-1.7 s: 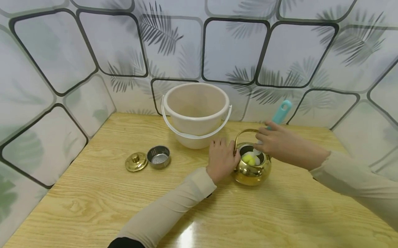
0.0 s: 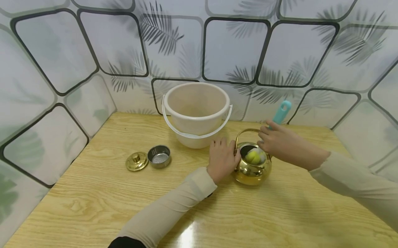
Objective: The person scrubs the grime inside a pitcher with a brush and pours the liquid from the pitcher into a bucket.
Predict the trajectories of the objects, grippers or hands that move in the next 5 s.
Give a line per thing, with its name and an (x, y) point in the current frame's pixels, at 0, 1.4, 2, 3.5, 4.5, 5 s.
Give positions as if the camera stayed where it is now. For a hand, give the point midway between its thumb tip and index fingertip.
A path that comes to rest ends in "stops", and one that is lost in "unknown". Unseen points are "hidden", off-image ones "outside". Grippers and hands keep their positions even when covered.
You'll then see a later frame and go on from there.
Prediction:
yellow sponge brush with blue handle: (267, 134) (266, 131) (272, 134) (272, 133) (279, 139) (281, 133)

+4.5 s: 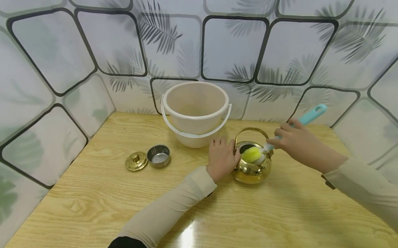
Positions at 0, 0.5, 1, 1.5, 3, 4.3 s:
yellow sponge brush with blue handle: (279, 138) (280, 132) (296, 132) (307, 133) (318, 137) (336, 123)
right hand: (274, 144) (275, 139) (290, 134) (300, 135) (312, 138) (328, 121)

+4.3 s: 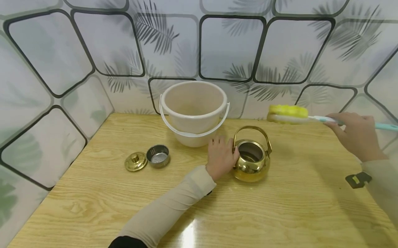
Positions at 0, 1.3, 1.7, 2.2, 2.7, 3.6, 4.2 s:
yellow sponge brush with blue handle: (333, 121) (323, 127) (322, 134) (321, 141) (314, 150) (313, 153) (314, 153)
right hand: (325, 118) (317, 126) (316, 133) (315, 141) (313, 153) (311, 156) (299, 143)

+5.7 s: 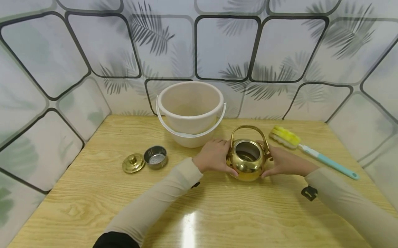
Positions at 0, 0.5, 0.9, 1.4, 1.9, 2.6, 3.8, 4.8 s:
gold metal pitcher: (247, 161) (247, 160) (247, 161) (248, 156) (251, 143) (241, 113) (199, 68) (195, 76)
left hand: (234, 158) (234, 158) (235, 156) (236, 154) (238, 144) (230, 115) (186, 70) (181, 81)
right hand: (258, 158) (257, 158) (257, 158) (258, 154) (260, 141) (254, 111) (212, 66) (207, 79)

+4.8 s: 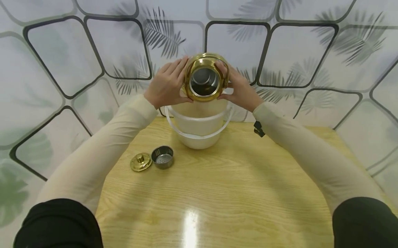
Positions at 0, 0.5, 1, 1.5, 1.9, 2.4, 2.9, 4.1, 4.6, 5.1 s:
left hand: (191, 83) (193, 85) (195, 86) (196, 78) (195, 78) (196, 78) (196, 75) (196, 73) stops
right hand: (216, 82) (215, 86) (215, 84) (213, 79) (213, 79) (216, 75) (218, 73) (221, 79) (220, 77) (220, 75)

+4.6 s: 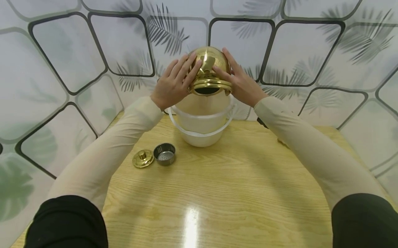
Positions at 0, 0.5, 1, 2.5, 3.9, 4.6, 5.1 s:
gold metal pitcher: (209, 71) (209, 69) (209, 68) (208, 59) (208, 63) stops
left hand: (198, 71) (197, 70) (197, 69) (193, 61) (193, 64) stops
right hand: (223, 75) (224, 73) (224, 72) (223, 65) stops

